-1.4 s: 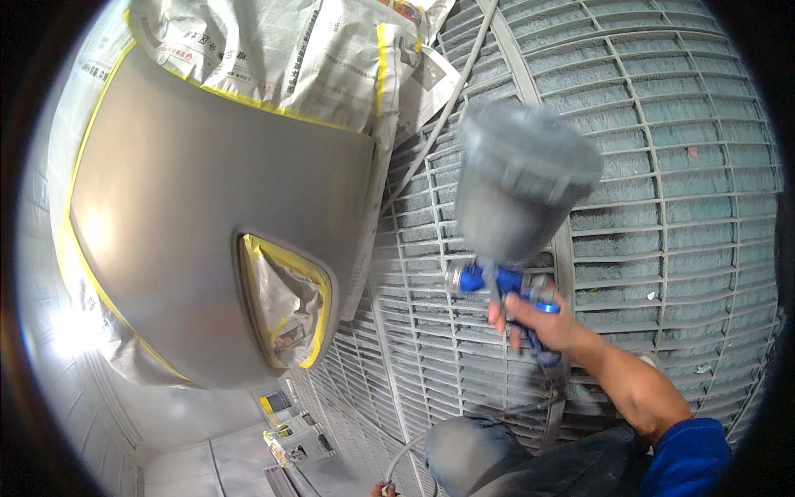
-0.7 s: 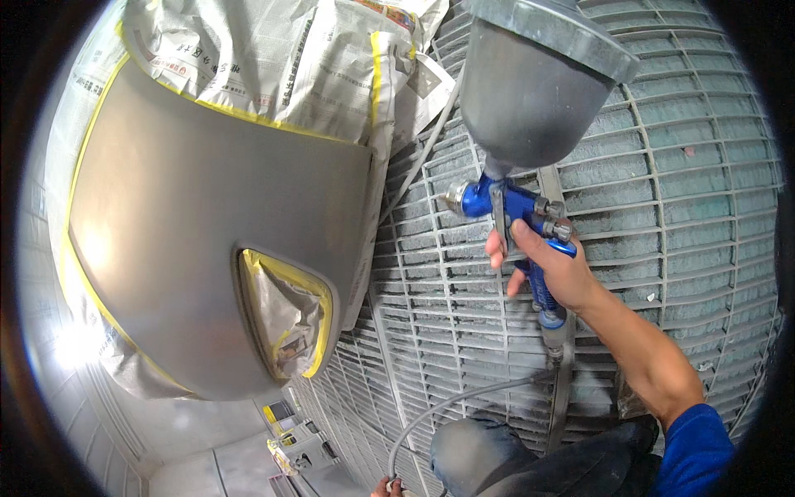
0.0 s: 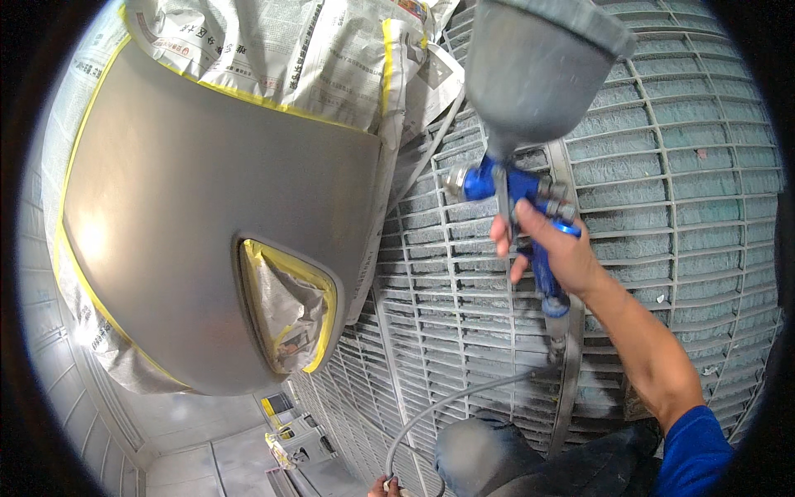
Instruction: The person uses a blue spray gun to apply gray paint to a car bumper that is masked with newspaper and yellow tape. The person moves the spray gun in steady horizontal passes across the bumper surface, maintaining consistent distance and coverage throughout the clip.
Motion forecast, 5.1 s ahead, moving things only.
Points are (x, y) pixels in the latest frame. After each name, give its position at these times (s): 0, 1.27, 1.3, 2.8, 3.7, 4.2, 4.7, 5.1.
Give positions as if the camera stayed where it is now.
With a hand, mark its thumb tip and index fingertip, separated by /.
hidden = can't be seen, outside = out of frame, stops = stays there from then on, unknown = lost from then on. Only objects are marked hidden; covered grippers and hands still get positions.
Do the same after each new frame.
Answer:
blue spray gun with gray cup: (515, 184) (503, 316) (503, 307) (509, 259) (580, 224) (585, 221) (567, 206) (579, 197)
gray air hose: (447, 399) (439, 428) (436, 428) (459, 413) (450, 431) (449, 431) (438, 437) (441, 436)
left hand: (395, 477)/(389, 474) (392, 475)/(386, 472) (392, 476)/(386, 473) (391, 477)/(386, 473) (387, 490)/(382, 490) (387, 492)/(380, 491) outside outside
right hand: (517, 204)/(496, 222) (503, 338)/(486, 322) (502, 339)/(484, 323) (519, 297)/(487, 300) (590, 234)/(549, 267) (598, 228)/(551, 247) (577, 212)/(540, 244) (588, 202)/(557, 238)

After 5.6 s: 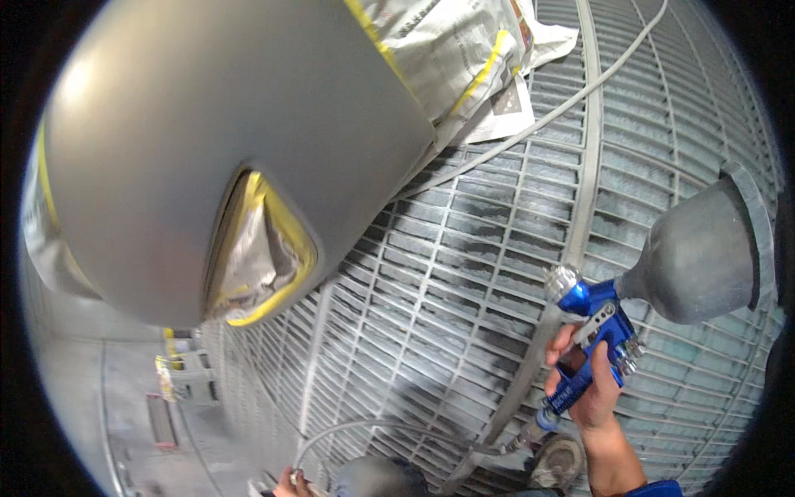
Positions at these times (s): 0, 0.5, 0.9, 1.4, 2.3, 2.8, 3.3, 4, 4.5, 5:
blue spray gun with gray cup: (609, 313) (606, 378) (608, 380) (604, 339) (555, 358) (643, 274) (635, 279) (578, 358) (571, 372) (566, 387)
gray air hose: (379, 422) (395, 423) (396, 425) (384, 413) (377, 420) (375, 390) (380, 405) (375, 423) (374, 421) (368, 425)
small white cloth: hidden (331, 489) (329, 486) (326, 490) (324, 488) (322, 486) (313, 489) hidden hidden hidden
left hand: (297, 475)/(296, 472) (307, 465)/(299, 457) (308, 466)/(299, 454) (304, 468)/(295, 456) (297, 467)/(289, 457) (295, 467)/(286, 456) (289, 467)/(281, 457) stops
right hand: (605, 339)/(565, 335) (590, 415)/(563, 384) (603, 412)/(559, 388) (595, 370)/(561, 352) (543, 394)/(513, 370) (633, 302)/(590, 293) (625, 307)/(578, 306) (571, 392)/(534, 370) (563, 406)/(524, 378) (559, 417)/(524, 391)

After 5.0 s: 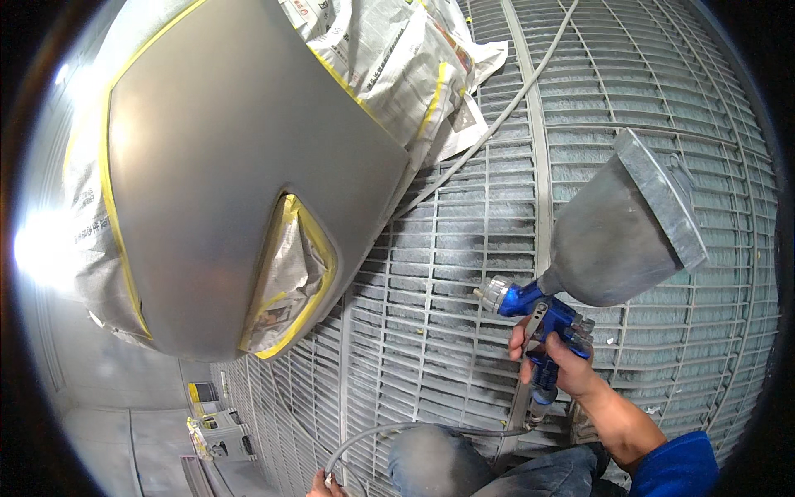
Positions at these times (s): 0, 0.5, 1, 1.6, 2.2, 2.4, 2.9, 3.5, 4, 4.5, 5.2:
blue spray gun with gray cup: (550, 311) (569, 297) (569, 309) (396, 439) (426, 425) (400, 389) (363, 382) (305, 425) (273, 423) (196, 439) (99, 413)
gray air hose: (404, 425) (390, 425) (386, 429) (389, 412) (400, 431) (397, 417) (394, 420) (386, 435) (379, 426) (372, 428) (352, 432)
small white cloth: hidden hidden (376, 485) (363, 476) (370, 468) (368, 469) (363, 474) (357, 483) (350, 469) (341, 474) (336, 473)
left hand: (332, 480)/(324, 471) (340, 477)/(329, 470) (361, 475)/(346, 463) (352, 465)/(336, 456) (371, 470)/(358, 462) (364, 467)/(356, 462) (355, 470)/(346, 463) (348, 476)/(338, 471) (346, 467)/(336, 462) (338, 470)/(330, 467) (334, 470)/(326, 467)
right hand: (551, 334)/(519, 327) (579, 321)/(549, 321) (577, 334)/(548, 331) (412, 477)/(403, 398) (435, 461)/(427, 402) (401, 416)/(409, 373) (363, 424)/(382, 380) (302, 463)/(322, 397) (292, 459)/(330, 406) (242, 478)/(293, 407) (134, 458)/(177, 403)

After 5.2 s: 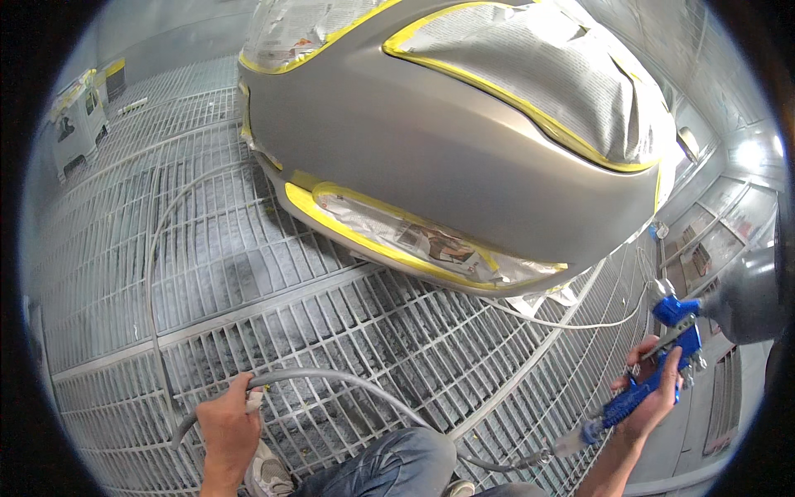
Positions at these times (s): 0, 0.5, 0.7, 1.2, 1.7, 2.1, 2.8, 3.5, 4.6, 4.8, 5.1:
blue spray gun with gray cup: (684, 327) (638, 248) (718, 284) (674, 162) (716, 304) (622, 340) (597, 321) (638, 331) (626, 369) (588, 374) (479, 384)
gray air hose: (373, 389) (376, 393) (418, 406) (422, 412) (440, 394) (379, 393) (332, 379) (355, 393) (388, 370) (361, 384) (296, 399)
small white cloth: (255, 401) (256, 407) (278, 404) (264, 398) (284, 400) (244, 406) (202, 407) (221, 401) (262, 433) (247, 432) (210, 412)
left hand: (254, 395)/(248, 384) (255, 402)/(248, 387) (275, 397)/(270, 382) (261, 392)/(257, 371) (282, 394)/(280, 379) (242, 397)/(236, 380) (197, 403)/(189, 386) (218, 400)/(209, 377) (256, 413)/(242, 389) (241, 412)/(228, 387) (211, 417)/(198, 390)
right hand: (678, 348)/(650, 339) (641, 279)/(596, 278) (714, 309)/(681, 313) (701, 178)/(638, 200) (709, 316)/(685, 315) (615, 367)/(586, 348) (580, 343)/(548, 321) (635, 352)/(599, 330) (615, 378)/(601, 364) (579, 385)/(556, 371) (476, 403)/(450, 382)

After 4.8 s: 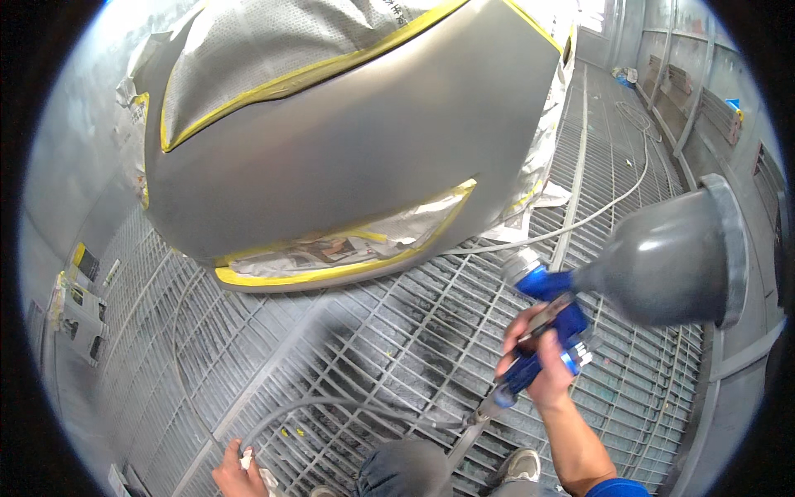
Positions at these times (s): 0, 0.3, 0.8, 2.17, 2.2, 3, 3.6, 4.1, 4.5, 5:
blue spray gun with gray cup: (566, 307) (414, 376) (607, 292) (585, 320) (582, 321) (598, 278) (577, 303) (525, 376) (606, 303) (542, 343)
gray air hose: (348, 403) (300, 436) (355, 391) (365, 406) (365, 406) (371, 392) (357, 406) (325, 437) (372, 392) (332, 426)
small white cloth: (261, 475) (234, 467) (246, 460) (249, 448) (248, 447) (250, 450) (243, 452) (246, 453) (257, 450) (244, 455)
left hand: (248, 460)/(235, 444) (233, 471)/(221, 454) (246, 464)/(234, 445) (253, 450)/(242, 434) (254, 449)/(242, 433) (256, 451)/(246, 437) (251, 451)/(242, 437) (251, 451)/(243, 438) (267, 452)/(255, 439) (256, 454)/(246, 443)
right hand: (550, 333)/(521, 319) (405, 403)/(386, 383) (598, 309)/(574, 302) (583, 338)/(557, 326) (583, 338)/(556, 325) (595, 291)/(572, 288) (573, 315)/(554, 312) (528, 386)/(508, 375) (602, 314)/(583, 308) (540, 355)/(524, 351)

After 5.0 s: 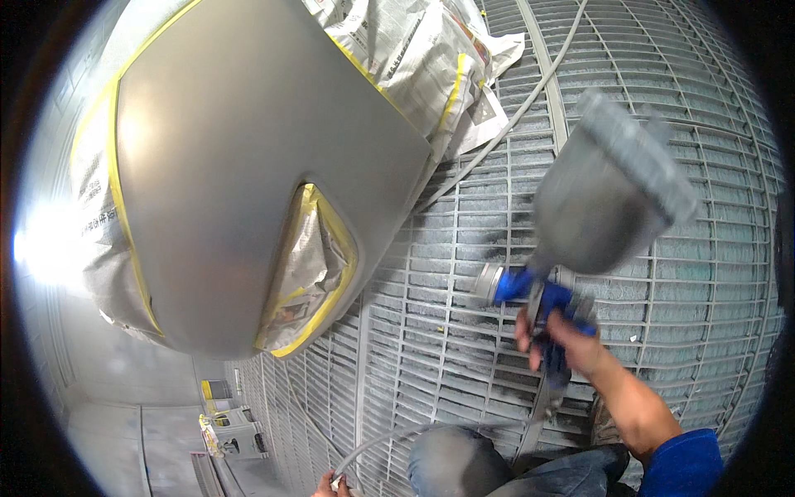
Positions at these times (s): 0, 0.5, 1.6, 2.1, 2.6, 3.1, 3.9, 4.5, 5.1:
blue spray gun with gray cup: (544, 293) (525, 351) (539, 234) (539, 300) (532, 302) (588, 121) (578, 295) (572, 247) (439, 386)
gray air hose: (404, 431) (397, 443) (408, 407) (408, 432) (419, 429) (420, 387) (415, 434) (403, 434) (327, 446)
small white cloth: (337, 485) hidden hidden hidden hidden hidden (335, 481) (335, 491) (299, 453)
left hand: (344, 481)/(336, 474) (337, 477)/(330, 469) (328, 482)/(322, 470) (347, 475)/(341, 465) (344, 476)/(337, 466) (339, 469)/(333, 463) (343, 478)/(336, 476) (334, 495)/(323, 486) (295, 450)/(289, 445)
right hand: (544, 316)/(523, 314) (522, 369)/(507, 363) (538, 250)/(521, 261) (536, 326)/(523, 328) (536, 330)/(508, 331) (597, 133)/(560, 144) (578, 317)/(551, 320) (567, 268)/(549, 269) (451, 404)/(443, 385)

